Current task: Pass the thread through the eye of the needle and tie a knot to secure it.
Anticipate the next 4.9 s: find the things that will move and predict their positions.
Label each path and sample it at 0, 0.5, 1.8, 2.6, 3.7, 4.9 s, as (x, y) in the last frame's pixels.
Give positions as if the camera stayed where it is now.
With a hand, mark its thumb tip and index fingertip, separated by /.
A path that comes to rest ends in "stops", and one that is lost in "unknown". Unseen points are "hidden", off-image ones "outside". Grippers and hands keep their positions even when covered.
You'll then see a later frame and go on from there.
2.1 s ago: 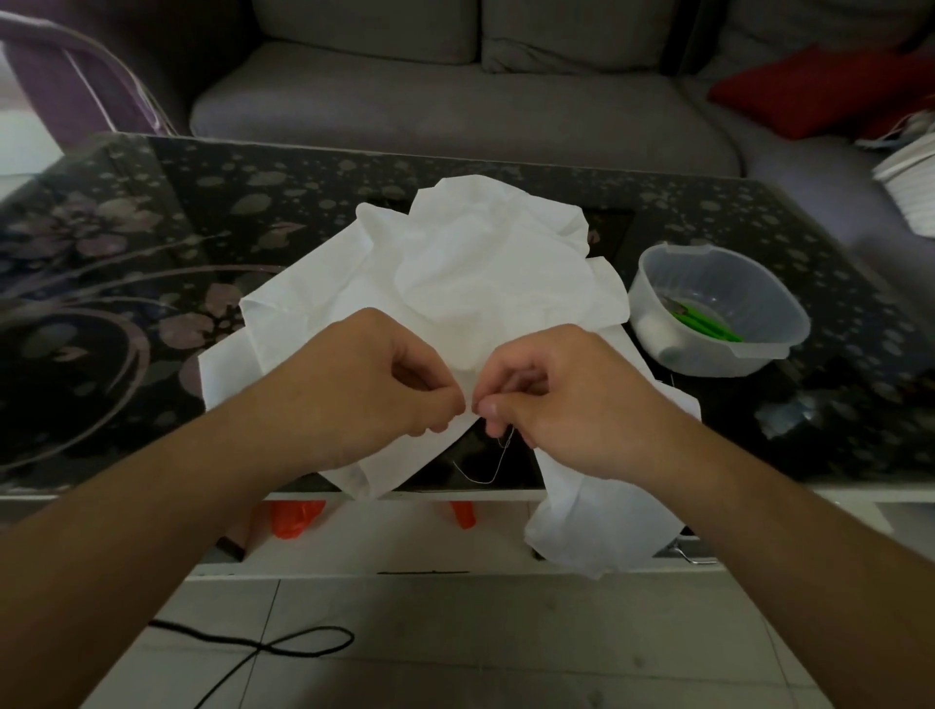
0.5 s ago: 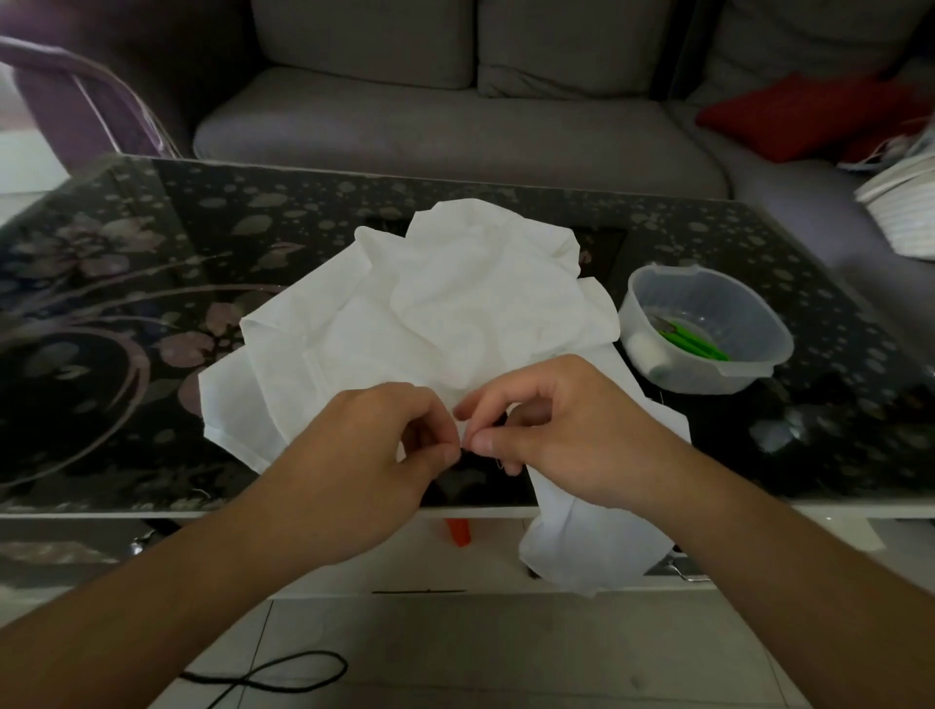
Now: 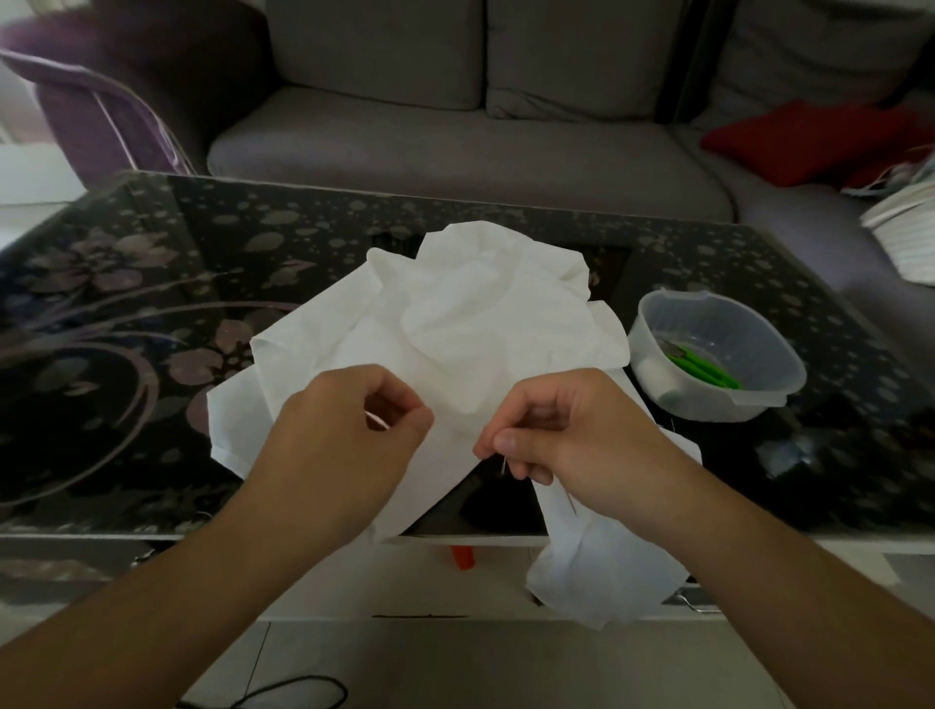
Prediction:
sewing needle: (570, 500) (559, 493) (566, 467) stops
white thread: (489, 456) (494, 441) (539, 395) (536, 395) (542, 407) (535, 415)
left hand: (432, 401)/(426, 419) (470, 392)/(487, 393) (531, 374)/(548, 361) (527, 363)/(545, 346) (541, 380)/(560, 380) (549, 371)/(561, 381)
right hand: (501, 443)/(492, 452) (492, 420)/(482, 426) (535, 379)/(525, 389) (535, 379)/(529, 385) (542, 405)/(536, 418) (580, 338)/(536, 324)

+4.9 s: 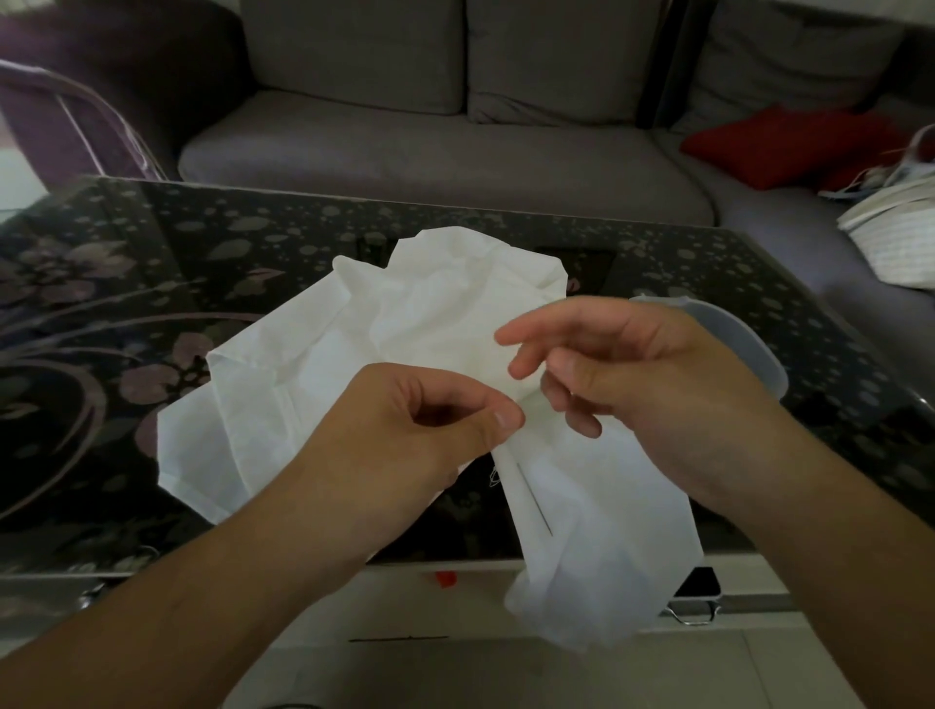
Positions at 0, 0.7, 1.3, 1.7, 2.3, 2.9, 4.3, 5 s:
white thread: (504, 446) (507, 435) (497, 442) (511, 410) (497, 430) (501, 422) (493, 431) (479, 445)
left hand: (518, 398)/(532, 409) (523, 425)/(539, 439) (472, 472)/(501, 418) (516, 402)/(536, 396) (479, 387)/(508, 402) (482, 384)/(511, 397) (476, 403)/(505, 429) (463, 422)/(486, 453)
right hand: (553, 360)/(504, 347) (510, 396)/(502, 411) (521, 369)/(511, 384) (512, 367)/(500, 379) (556, 341)/(509, 321) (524, 374)/(521, 387) (503, 406)/(498, 414) (483, 431)/(497, 439)

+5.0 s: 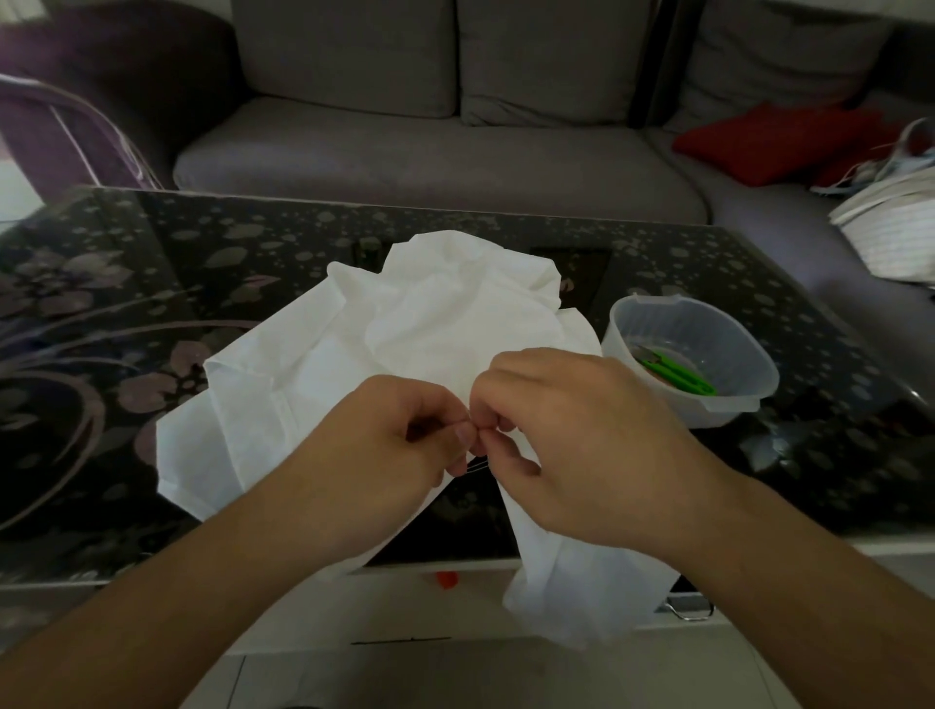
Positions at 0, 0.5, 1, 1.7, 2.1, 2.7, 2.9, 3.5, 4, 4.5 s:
white thread: (478, 446) (489, 440) (475, 434) (479, 428) (483, 427) (486, 428) (491, 425) (485, 441) (479, 439) (479, 430)
left hand: (462, 423)/(485, 453) (467, 415)/(494, 440) (451, 396)/(479, 424) (462, 397)/(484, 433) (466, 392)/(488, 423) (479, 391)/(494, 415) (488, 393)/(505, 415) (465, 394)/(494, 415) (457, 384)/(486, 404) (467, 377)/(487, 408)
right hand: (482, 432)/(495, 439) (501, 442)/(509, 440) (469, 410)/(479, 389) (494, 399)/(469, 397) (496, 392)/(484, 409) (503, 388)/(491, 418) (504, 385)/(495, 417) (497, 386)/(488, 404) (501, 401)/(487, 387) (481, 401)/(480, 401)

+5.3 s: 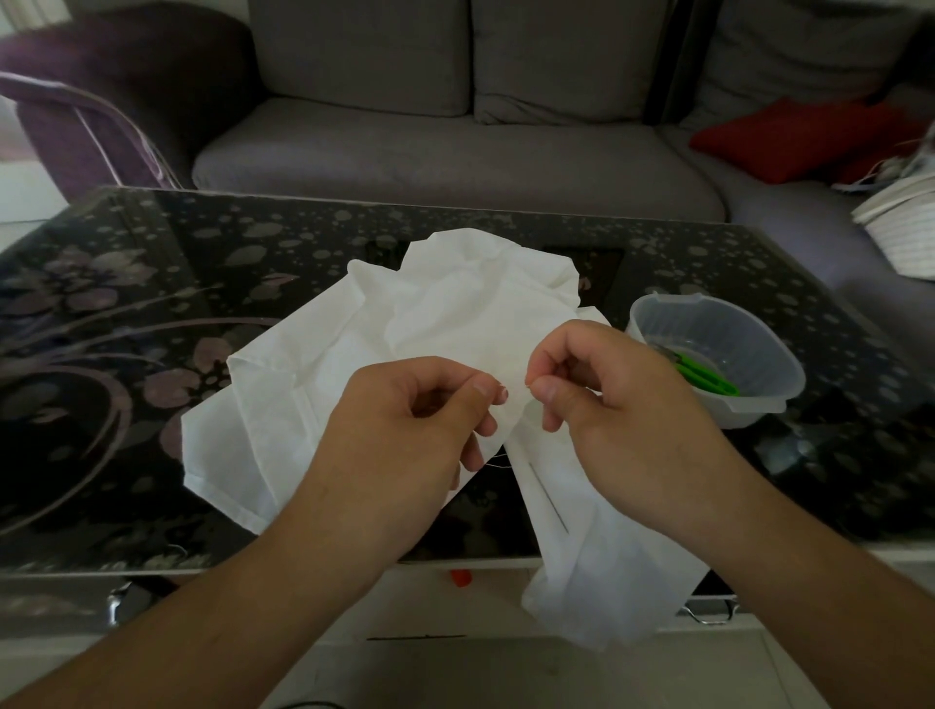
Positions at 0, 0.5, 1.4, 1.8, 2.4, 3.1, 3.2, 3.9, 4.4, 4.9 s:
sewing needle: (551, 501) (551, 504) (551, 503) (549, 501) (547, 498) (545, 506) (544, 505) (543, 510) (393, 500) (392, 510)
white thread: (507, 409) (510, 406) (504, 415) (500, 416) (493, 434) (486, 456) (488, 459) (488, 458) (448, 403) (469, 425)
left hand: (480, 376)/(510, 397) (484, 379)/(509, 407) (475, 378)/(498, 397) (452, 369)/(476, 390) (456, 381)/(475, 403) (432, 365)/(456, 392) (440, 367)/(462, 394) (461, 386)/(474, 418) (435, 370)/(453, 396) (467, 398)/(475, 430)
right hand: (534, 382)/(530, 391) (522, 366)/(499, 411) (531, 411)/(522, 439) (546, 396)/(544, 432) (619, 355)/(626, 370) (711, 343)/(685, 363) (704, 324)/(677, 326) (525, 370)/(520, 403) (629, 336)/(610, 336) (463, 405)/(471, 421)

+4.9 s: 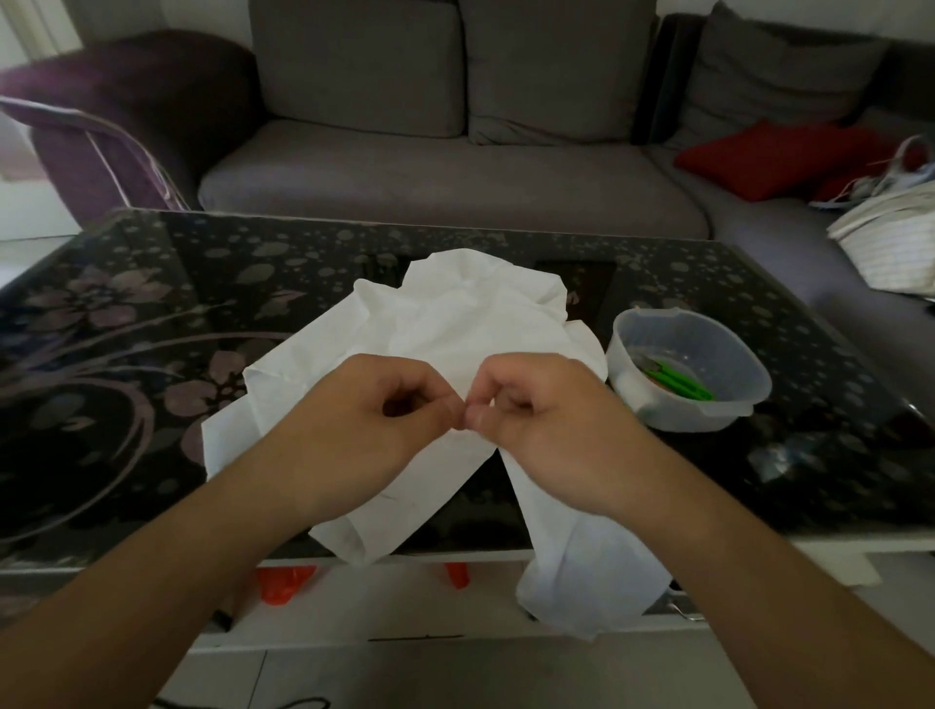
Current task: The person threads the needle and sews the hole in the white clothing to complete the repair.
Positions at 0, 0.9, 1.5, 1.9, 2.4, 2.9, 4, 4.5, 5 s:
white garment: (460, 377) (460, 377) (460, 377) (460, 377) (460, 377) (394, 402) (380, 370) (344, 361) (336, 364)
sewing needle: (397, 498) (441, 454) (465, 429) (475, 410) (486, 390) (496, 372) hidden hidden (678, 254)
white thread: (465, 424) (450, 435) (487, 435) (482, 460) (477, 488) hidden hidden hidden hidden
left hand: (462, 400)/(470, 428) (449, 406)/(460, 432) (451, 429)/(467, 437) (487, 478)/(489, 498) (357, 391)/(364, 405) (317, 379)/(284, 396) (207, 347)/(242, 349) (143, 271)/(153, 275) (138, 279)/(154, 264)
right hand: (459, 407)/(466, 420) (551, 406)/(517, 335) (488, 415)/(495, 435) (483, 513)/(451, 481) (494, 441)/(475, 479) (513, 397)/(492, 425) (496, 289)/(494, 297) (611, 268)/(605, 278) (598, 277)/(597, 263)

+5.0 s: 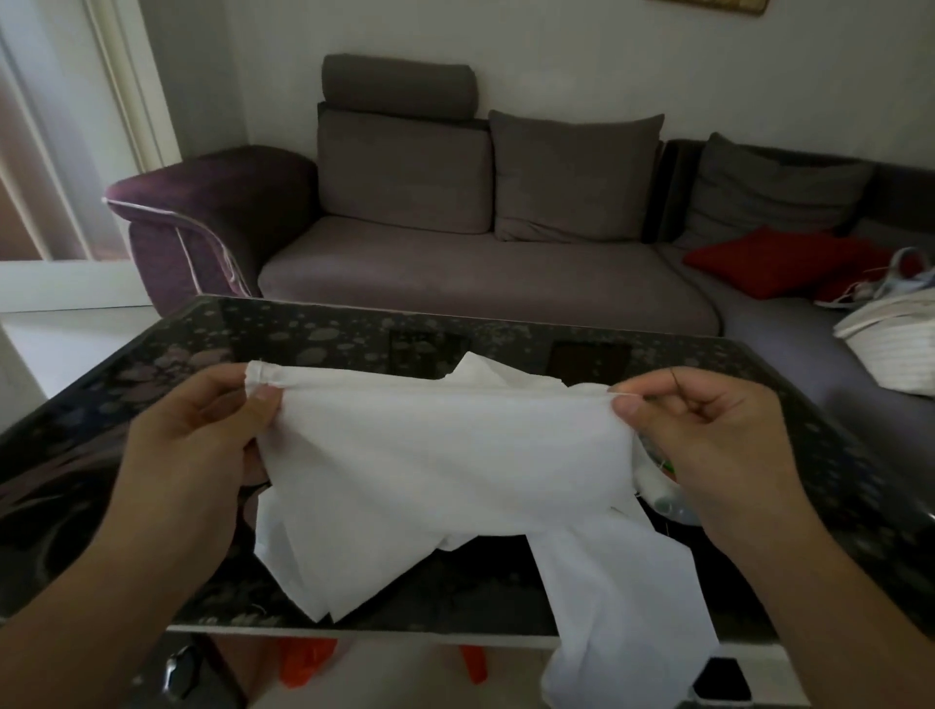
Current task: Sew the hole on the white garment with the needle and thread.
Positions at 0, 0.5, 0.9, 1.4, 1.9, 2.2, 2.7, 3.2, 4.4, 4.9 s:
white garment: (467, 482) (466, 475) (490, 492) (510, 499) (518, 504) (516, 505) (483, 495) (495, 501) (511, 485) (508, 493)
sewing needle: (678, 386) (657, 385) (582, 403) (589, 405) (582, 421) (646, 408) (656, 402) (592, 408) (586, 404) (549, 430)
white thread: hidden hidden hidden hidden hidden (661, 513) (636, 521) hidden hidden hidden
left hand: (269, 385)/(282, 375) (291, 393)/(302, 378) (487, 455)/(485, 393) (518, 460)/(516, 471) (520, 468)/(521, 475) (462, 458)/(456, 466) (396, 437)/(399, 414) (446, 496)/(437, 446) (499, 452)/(489, 462) (493, 466)/(496, 468)
right hand: (616, 397)/(615, 389) (608, 402)/(605, 391) (542, 431)/(538, 428) (556, 438)/(556, 442) (547, 451)/(544, 454) (600, 417)/(597, 420) (607, 405)/(602, 391) (550, 433)/(549, 441) (545, 443)/(555, 448) (512, 461)/(517, 464)

